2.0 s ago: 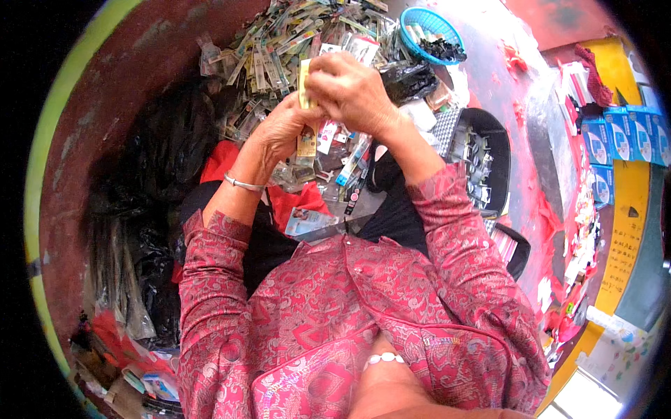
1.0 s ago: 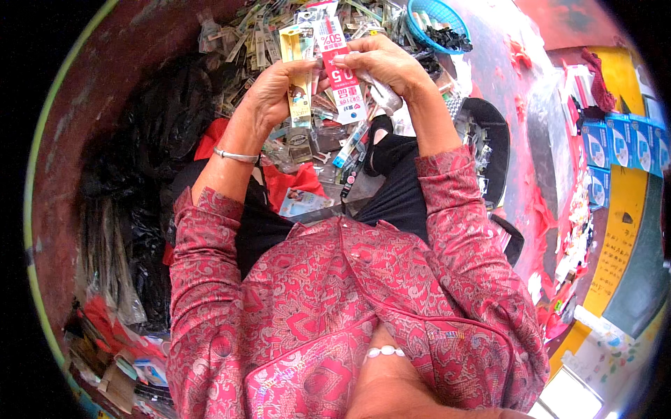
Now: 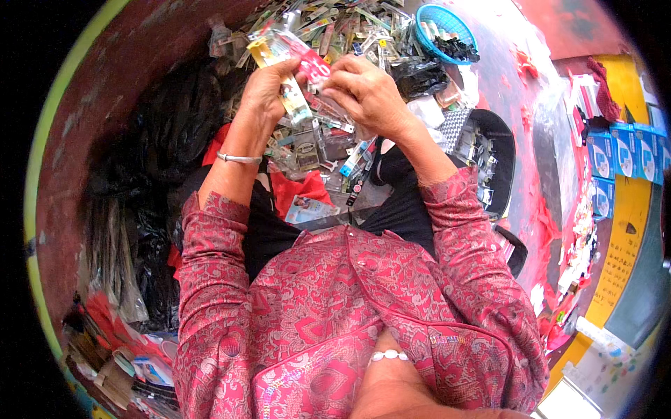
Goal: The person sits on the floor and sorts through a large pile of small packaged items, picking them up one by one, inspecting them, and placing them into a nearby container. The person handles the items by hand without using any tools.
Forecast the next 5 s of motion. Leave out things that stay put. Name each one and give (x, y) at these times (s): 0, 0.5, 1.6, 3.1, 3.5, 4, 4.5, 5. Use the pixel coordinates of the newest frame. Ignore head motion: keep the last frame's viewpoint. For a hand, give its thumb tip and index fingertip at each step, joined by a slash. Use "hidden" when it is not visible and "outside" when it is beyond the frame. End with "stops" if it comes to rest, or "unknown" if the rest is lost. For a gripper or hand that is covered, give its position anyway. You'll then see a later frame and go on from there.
bunch of long carded stationery packets: (294, 75) (308, 76) (334, 81) (331, 89) (333, 87) (324, 86) (320, 87) (318, 87)
crumpled white cloth: (374, 83) (363, 69) (387, 107) (378, 107) (388, 105) (413, 90) (393, 85) (415, 77)
left hand: (295, 56)/(296, 56) (309, 60)/(313, 57) (344, 88)/(341, 78) (337, 76)/(358, 85) (344, 80)/(356, 83) (330, 71)/(345, 79) (341, 82)/(342, 75) (333, 82)/(339, 78)
right hand: (331, 92)/(333, 87) (367, 69)/(352, 43) (357, 62)/(355, 69) (349, 61)/(348, 70) (361, 48)/(366, 48) (390, 39)/(388, 46) (397, 29)/(396, 33) (408, 25)/(398, 35)

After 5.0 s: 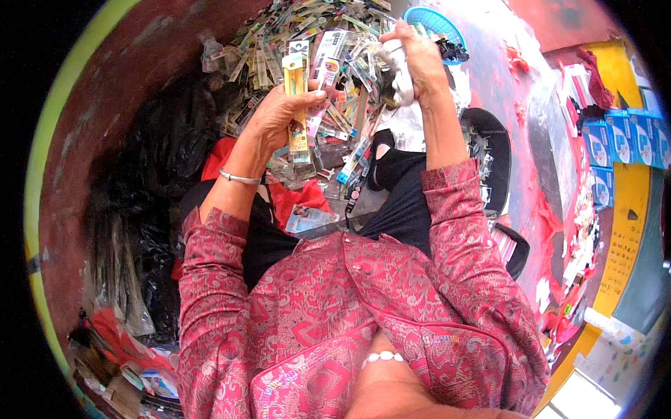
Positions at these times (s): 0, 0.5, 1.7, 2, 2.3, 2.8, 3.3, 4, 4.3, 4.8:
bunch of long carded stationery packets: (307, 98) (316, 103) (296, 89) (307, 89) (309, 89) (318, 92) (320, 92) (326, 94) (318, 107) (323, 98)
crumpled white cloth: (402, 82) (403, 90) (386, 94) (364, 114) (360, 120) (379, 95) (379, 109) (397, 93) (393, 98) (386, 106)
left hand: (320, 93)/(327, 88) (326, 88)/(335, 93) (310, 78)/(318, 76) (313, 96)/(315, 88) (317, 104)/(318, 97) (331, 112)/(331, 103) (331, 118)/(339, 107) (331, 98)/(341, 94) (326, 99)/(333, 97) (327, 92)/(339, 91)
right hand: (391, 30)/(382, 41) (373, 43)/(372, 48) (373, 40)/(372, 45) (336, 70)/(335, 72) (332, 82)/(335, 84) (381, 40)/(384, 44) (350, 59)/(348, 63) (386, 39)/(383, 47) (327, 76)/(331, 75) (353, 61)/(359, 73)

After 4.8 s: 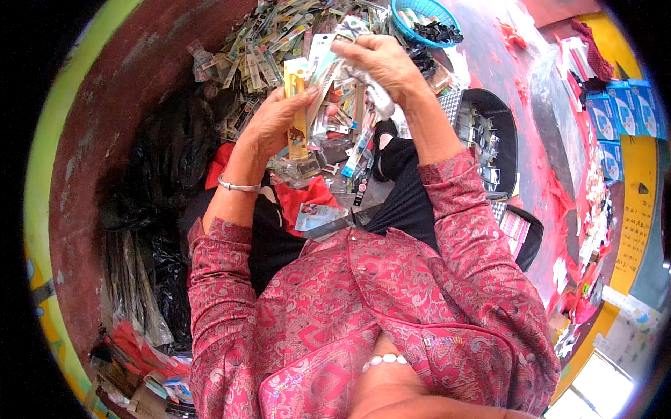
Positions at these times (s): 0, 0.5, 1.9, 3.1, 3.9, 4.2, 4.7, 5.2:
bunch of long carded stationery packets: (311, 94) (318, 103) (282, 83) (281, 89) (296, 83) (296, 89) (298, 86) (322, 93)
crumpled white cloth: (377, 94) (377, 98) hidden (393, 114) (368, 124) (364, 126) (375, 126) (376, 113)
left hand: (315, 88)/(328, 85) (329, 95)/(331, 99) (282, 67)/(286, 69) (286, 79)/(282, 70) (301, 92)/(304, 83) (311, 95)/(321, 89) (311, 91)/(325, 80) (326, 113)/(338, 111)
right hand: (337, 53)/(345, 64) (329, 69)/(336, 74) (321, 98)/(325, 93) (341, 77)/(351, 86) (315, 91)/(323, 100) (308, 88)/(320, 102) (321, 102)/(328, 104) (374, 17)/(383, 19)

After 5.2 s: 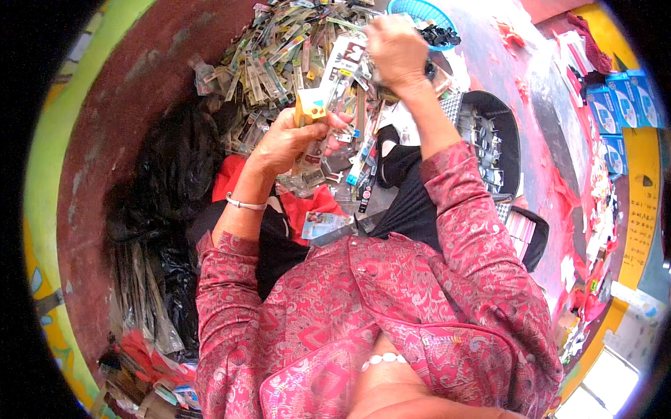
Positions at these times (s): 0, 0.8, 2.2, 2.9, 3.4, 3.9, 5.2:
bunch of long carded stationery packets: (320, 107) (310, 109) (307, 120) (321, 101) (314, 120) (318, 93) (329, 120)
crumpled white cloth: (373, 124) (373, 102) (375, 87) (385, 95) (391, 92) (397, 89) (381, 112)
left hand: (325, 126)/(336, 123) (326, 123)/(332, 110) (315, 114)/(327, 98) (317, 113)/(332, 110) (320, 119)/(326, 111) (310, 108)/(320, 99) (331, 112)/(337, 120)
right hand: (367, 28)/(376, 29) (332, 63)/(326, 74) (370, 37)/(372, 43) (355, 48)/(353, 51) (299, 102)/(313, 96) (372, 41)/(375, 40) (331, 74)/(331, 81)

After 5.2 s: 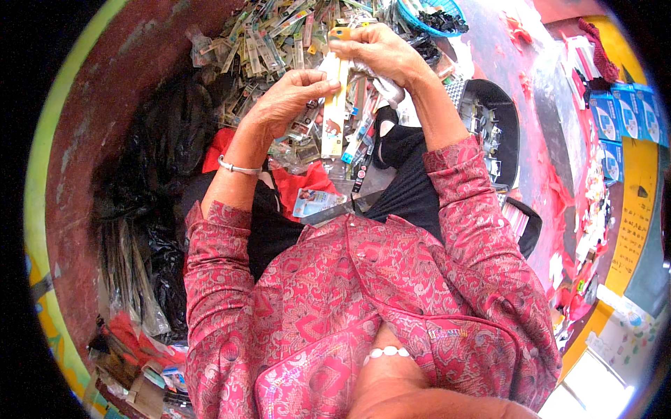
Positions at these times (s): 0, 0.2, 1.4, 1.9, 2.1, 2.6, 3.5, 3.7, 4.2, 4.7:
bunch of long carded stationery packets: (332, 92) (330, 102) (308, 55) (305, 53) (307, 70) (313, 55) (318, 71) (333, 66) (329, 64) (322, 80)
crumpled white cloth: (388, 88) (389, 66) hidden hidden hidden hidden (394, 130) (390, 85) (370, 80) (368, 85)
left hand: (336, 84)/(340, 93) (334, 87)/(335, 92) (297, 46)/(324, 52) (302, 53)/(313, 52) (317, 63)/(328, 58) (322, 70)/(333, 62) (324, 73)/(331, 63) (336, 81)/(344, 68) (334, 87)/(341, 67) (329, 93)/(317, 47)
right hand: (337, 45)/(337, 53) (364, 21)/(357, 32) (329, 53)/(334, 34) (339, 62)/(344, 58) (365, 27)/(370, 26) (330, 76)/(338, 58) (335, 91)/(342, 80) (352, 35)/(348, 50) (345, 36)/(345, 31) (349, 40)/(356, 35)

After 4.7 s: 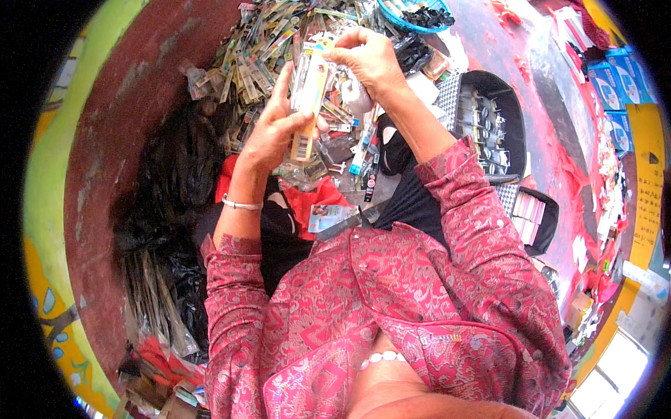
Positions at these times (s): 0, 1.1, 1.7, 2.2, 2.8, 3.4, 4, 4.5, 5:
bunch of long carded stationery packets: (308, 101) (318, 120) (286, 101) (259, 86) (290, 98) (292, 98) (306, 96) (443, 61) (466, 136)
crumpled white cloth: (355, 97) hidden hidden (314, 100) (359, 100) (343, 116) (472, 165) (443, 123) (452, 172)
left hand: (314, 114)/(298, 69) (323, 123)/(329, 97) (284, 78)/(298, 75) (259, 78)/(257, 67) (277, 76)/(299, 79) (286, 89)/(299, 97) (307, 89)/(311, 97) (442, 64)/(442, 71) (447, 132)/(446, 133)
right hand: (328, 56)/(335, 49) (328, 34)/(333, 30) (278, 91)/(281, 83) (298, 56)/(301, 53) (290, 62)/(289, 79) (293, 90)/(291, 91) (482, 152)/(478, 148) (445, 95)/(437, 92) (451, 153)/(446, 158)

